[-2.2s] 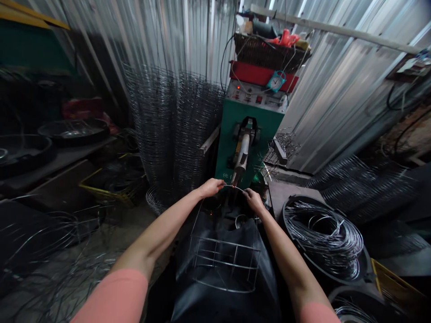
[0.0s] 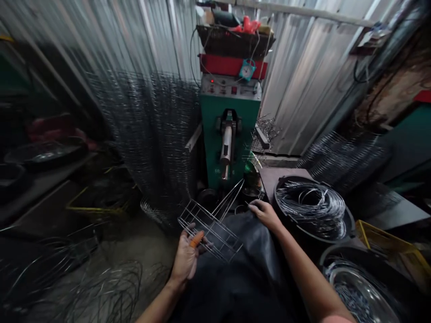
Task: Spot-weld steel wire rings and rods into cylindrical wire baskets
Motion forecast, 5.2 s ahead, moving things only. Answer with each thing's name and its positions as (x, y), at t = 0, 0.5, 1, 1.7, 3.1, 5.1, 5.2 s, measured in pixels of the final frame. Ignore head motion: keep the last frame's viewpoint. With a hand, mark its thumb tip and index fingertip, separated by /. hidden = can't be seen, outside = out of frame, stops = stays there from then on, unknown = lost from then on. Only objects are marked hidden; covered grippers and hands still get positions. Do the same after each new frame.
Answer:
cylindrical wire basket with handle: (211, 230) (208, 220) (211, 215) (209, 206) (205, 205) hidden (213, 221)
short steel rod: (249, 205) (231, 193) (230, 188) (227, 179) hidden hidden hidden
left hand: (201, 237)/(193, 226) (197, 225)/(193, 219) (201, 219)/(195, 214) (199, 205)/(194, 205) (201, 205)/(191, 202) unknown
right hand: (251, 205)/(250, 210) (232, 191)/(232, 198) (231, 187)/(230, 192) (228, 179)/(228, 184) (227, 208)/(223, 209) (354, 307)/(354, 304) (360, 312)/(357, 306)

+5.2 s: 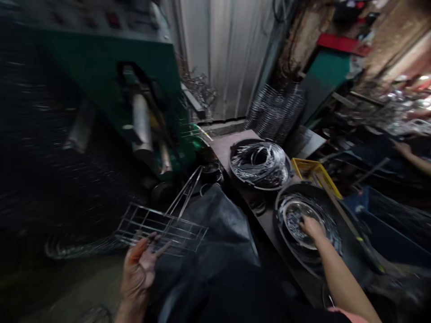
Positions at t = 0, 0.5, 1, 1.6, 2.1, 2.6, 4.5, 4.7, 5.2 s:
cylindrical wire basket with handle: (164, 230) (161, 228) (154, 231) (154, 221) (153, 217) (149, 215) hidden hidden hidden
cylindrical wire basket frame: (75, 235) (75, 235) (75, 235) (75, 235) (75, 235) (75, 235) hidden hidden (53, 243)
short steel rod: hidden (216, 183) (172, 182) (168, 176) (166, 170) hidden hidden hidden hidden
left hand: (147, 241)/(144, 242) (134, 248)/(138, 238) (133, 246)/(133, 241) (136, 235)/(136, 231) (128, 225)/(133, 220) (134, 224)/(135, 220) unknown
right hand: (302, 223)/(300, 219) (220, 183)/(222, 187) (171, 182)/(177, 188) (169, 175)/(173, 181) (165, 168)/(169, 173) (179, 203)/(179, 208) unknown

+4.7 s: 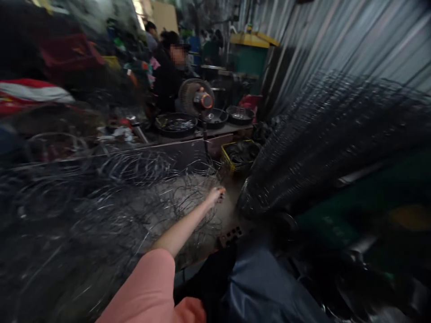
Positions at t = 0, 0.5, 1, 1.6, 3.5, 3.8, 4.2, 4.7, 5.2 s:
cylindrical wire basket frame: hidden (260, 189) (326, 220) outside (362, 316) (333, 296) (338, 311) (320, 296) (311, 295)
pair of curved handle wires: hidden hidden hidden hidden outside (378, 322) (384, 307) (368, 317) (337, 306)
left hand: (225, 188)/(226, 191) (266, 213)/(265, 207) (280, 188)/(273, 192) (288, 221)/(284, 213) (314, 229)/(330, 252) (314, 234)/(321, 251) (326, 264)/(314, 260) (328, 278)/(309, 268) (328, 285)/(307, 272)

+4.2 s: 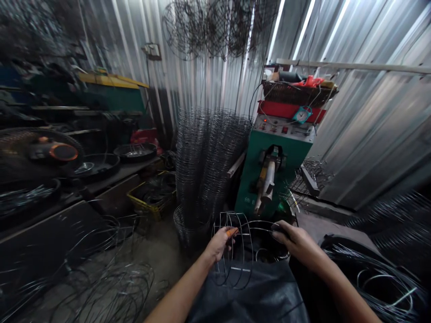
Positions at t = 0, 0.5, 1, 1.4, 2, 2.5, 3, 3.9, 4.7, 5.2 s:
cylindrical wire basket frame: (233, 249) (228, 251) (221, 255) (224, 253) (244, 233) (245, 230) (245, 230) (244, 233) (246, 227) (245, 226)
pair of curved handle wires: (261, 225) (261, 237) (249, 246) (266, 229) (274, 229) (271, 223) (267, 219) (271, 222) (270, 221) (267, 218)
left hand: (237, 228)/(236, 232) (240, 235)/(234, 240) (240, 240)/(233, 243) (232, 246)/(228, 242) (249, 222)/(244, 225) (250, 219)/(245, 222) (251, 218)/(246, 220) (251, 216)/(245, 218) stops
right hand: (275, 233)/(272, 232) (276, 238)/(275, 238) (254, 250)/(250, 253) (281, 233)/(280, 233) (282, 236)/(282, 237) (280, 228)/(276, 227) (275, 224)/(271, 224) (282, 223)/(278, 220) (282, 230)/(279, 230) (273, 224)/(270, 225)

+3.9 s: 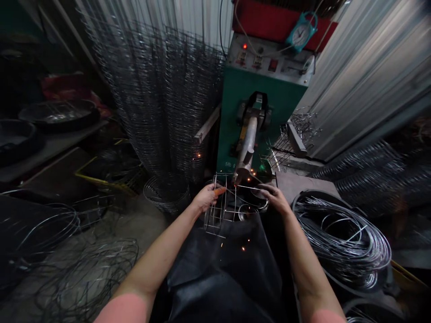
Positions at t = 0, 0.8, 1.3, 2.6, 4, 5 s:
cylindrical wire basket frame: (221, 205) (223, 200) (222, 199) (203, 227) (230, 236) (221, 213)
pair of curved handle wires: (251, 191) (250, 190) (246, 187) (249, 206) (264, 213) (246, 199)
left hand: (228, 189)/(221, 190) (226, 188)/(221, 190) (227, 187)/(221, 188) (199, 209)/(196, 210) (198, 220)/(210, 226) (225, 209)/(215, 194)
right hand: (262, 190)/(259, 187) (262, 198)/(259, 197) (253, 193)/(250, 193) (280, 218)/(279, 203) (257, 248)/(252, 239) (247, 197)/(246, 194)

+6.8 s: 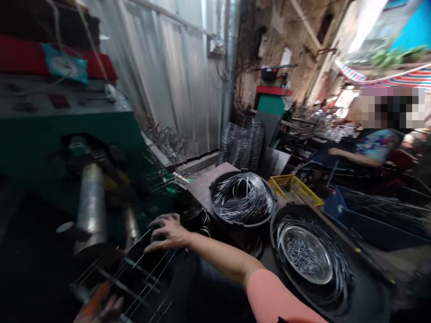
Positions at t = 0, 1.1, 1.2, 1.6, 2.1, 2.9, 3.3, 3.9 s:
cylindrical wire basket frame: (125, 283) (118, 277) (118, 274) (121, 274) (121, 275) outside outside outside
pair of curved handle wires: (152, 242) (138, 234) (137, 232) (139, 231) (138, 233) (146, 257) (134, 265) (90, 274)
left hand: (119, 282)/(111, 275) (96, 270)/(89, 274) (97, 268)/(89, 271) (99, 267)/(91, 270) (97, 265)/(93, 267) outside outside outside/(4, 314)
right hand: (154, 244)/(157, 237) (140, 232)/(150, 231) (140, 231)/(150, 230) (141, 232)/(150, 230) (140, 232)/(150, 230) (173, 241)/(167, 230) (165, 265)/(165, 257) (152, 251)/(143, 238)

